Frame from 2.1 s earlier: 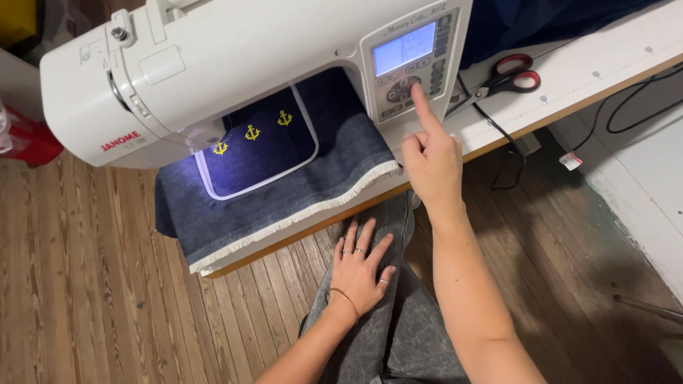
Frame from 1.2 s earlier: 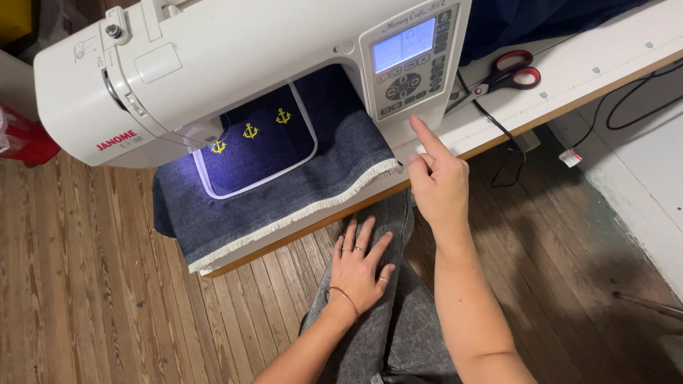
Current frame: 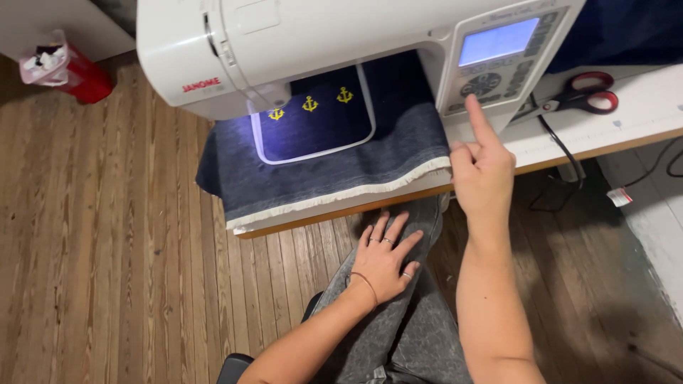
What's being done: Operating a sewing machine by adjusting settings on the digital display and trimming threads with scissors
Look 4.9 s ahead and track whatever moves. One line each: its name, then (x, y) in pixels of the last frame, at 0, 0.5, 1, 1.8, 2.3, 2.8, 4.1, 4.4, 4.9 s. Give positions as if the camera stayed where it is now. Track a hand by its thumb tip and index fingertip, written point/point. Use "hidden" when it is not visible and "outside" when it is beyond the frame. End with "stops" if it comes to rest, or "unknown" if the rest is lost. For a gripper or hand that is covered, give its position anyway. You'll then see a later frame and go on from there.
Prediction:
left hand: (416, 267)/(421, 234) (414, 265)/(420, 234) (413, 264)/(420, 234) (413, 266)/(421, 236) (416, 266)/(424, 236) (427, 265)/(436, 240) (421, 264)/(429, 237) stops
right hand: (462, 150)/(470, 102) (463, 149)/(466, 101) (461, 140)/(465, 99) (467, 155)/(471, 114) (468, 172)/(471, 136) (460, 194)/(460, 161) (479, 136)/(494, 91) (479, 134)/(492, 88) (482, 143)/(494, 96)

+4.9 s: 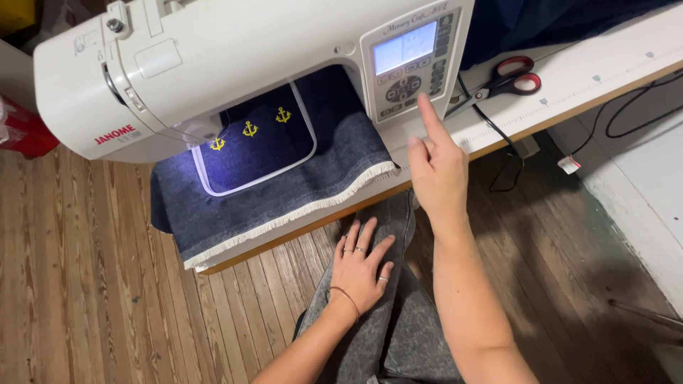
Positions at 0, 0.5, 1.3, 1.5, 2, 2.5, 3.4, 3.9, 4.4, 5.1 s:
right hand: (418, 141)/(420, 94) (414, 154)/(414, 110) (405, 153)/(403, 108) (403, 149)/(400, 103) (406, 152)/(404, 107) (407, 158)/(404, 114) (425, 137)/(434, 88) (419, 135)/(414, 90) (412, 141)/(404, 100) (418, 121)/(418, 71)

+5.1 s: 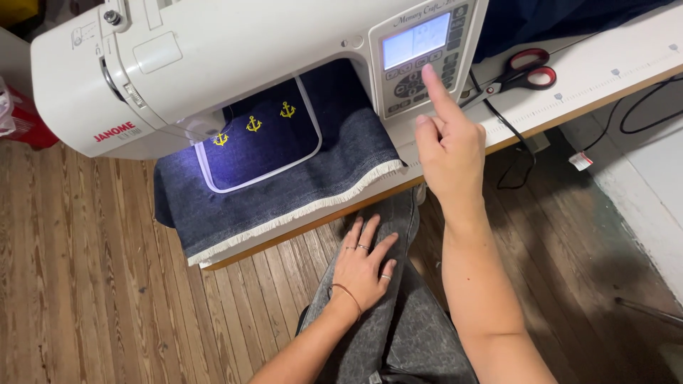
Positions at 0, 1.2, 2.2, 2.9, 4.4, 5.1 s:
left hand: (392, 261)/(395, 236) (392, 263)/(395, 235) (367, 204)/(356, 154) (362, 207)/(336, 148) (94, 134)/(115, 120) outside
right hand: (426, 119)/(427, 68) (430, 149)/(426, 103) (377, 165)/(367, 131) (370, 176)/(357, 138) (377, 176)/(366, 145) (462, 190)/(465, 161)

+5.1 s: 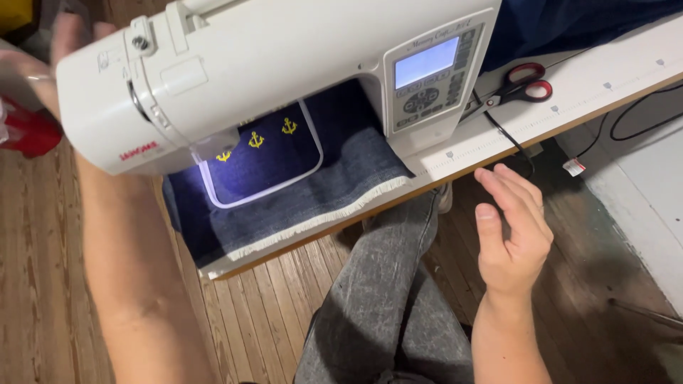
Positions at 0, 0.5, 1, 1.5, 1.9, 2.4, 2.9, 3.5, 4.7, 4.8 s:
blue denim fabric with yellow anchors: (277, 173) (249, 182) stops
left hand: outside/(35, 17) outside/(55, 68) outside/(87, 104) (3, 93)/(109, 55) outside/(34, 95) (141, 114)/(187, 95) (172, 137)/(213, 123) (51, 77)/(114, 70) (293, 197)/(227, 155) (292, 198)/(226, 155)
right hand: (479, 205)/(479, 177) (474, 229)/(472, 203) (470, 228)/(469, 204) (439, 230)/(435, 205) (428, 224)/(429, 198) (406, 218)/(403, 196) (410, 215)/(409, 191) (408, 213)/(408, 190) (406, 207)/(409, 181) (410, 193)/(419, 162)

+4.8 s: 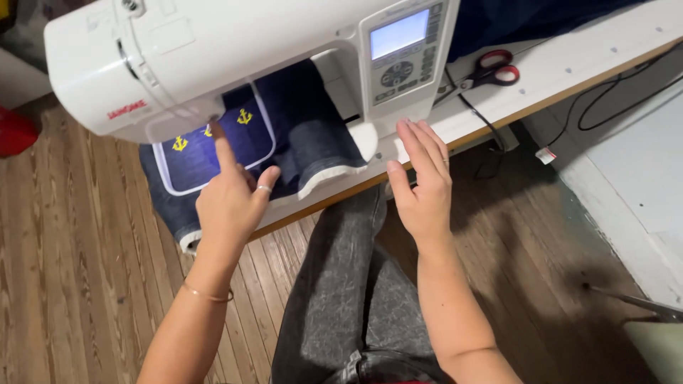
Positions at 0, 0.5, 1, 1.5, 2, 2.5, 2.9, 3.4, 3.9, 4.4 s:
left hand: (280, 171)/(215, 128) (277, 167)/(214, 123) (277, 172)/(218, 124) (280, 159)/(222, 116) (245, 246)/(203, 214) (211, 257)/(200, 237) (198, 251)/(185, 232) (266, 241)/(219, 214) (266, 250)/(222, 224) (251, 260)/(220, 234)
right hand: (391, 159)/(399, 129) (402, 146)/(410, 109) (406, 96)/(411, 59) (351, 326)/(339, 323) (306, 262)/(302, 234) (327, 230)/(324, 206) (322, 216)/(320, 193) (280, 229)/(269, 193) (272, 241)/(263, 206) (374, 178)/(373, 175)

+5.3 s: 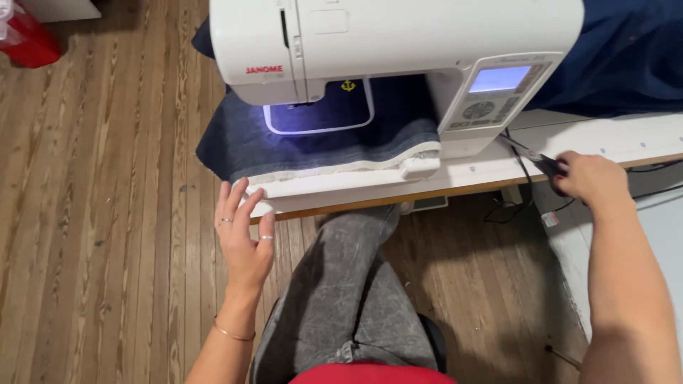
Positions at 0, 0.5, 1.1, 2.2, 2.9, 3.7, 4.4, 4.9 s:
red and black scissors: (542, 162) (510, 260) (446, 253) (331, 211) (324, 205) (298, 170) (274, 172) (313, 272)
left hand: (265, 212)/(261, 194) (239, 101)/(247, 82) (279, 80)/(292, 41) (262, 81)/(290, 68) (281, 93)/(299, 63) (281, 95)/(301, 73) (262, 86)/(277, 69) (294, 85)/(299, 51)
right hand: (558, 178)/(559, 161) (522, 292)/(519, 255) (464, 277)/(452, 249) (344, 239)/(340, 212) (336, 234)/(330, 208) (315, 189)/(310, 174) (282, 190)/(276, 176) (327, 295)/(313, 272)

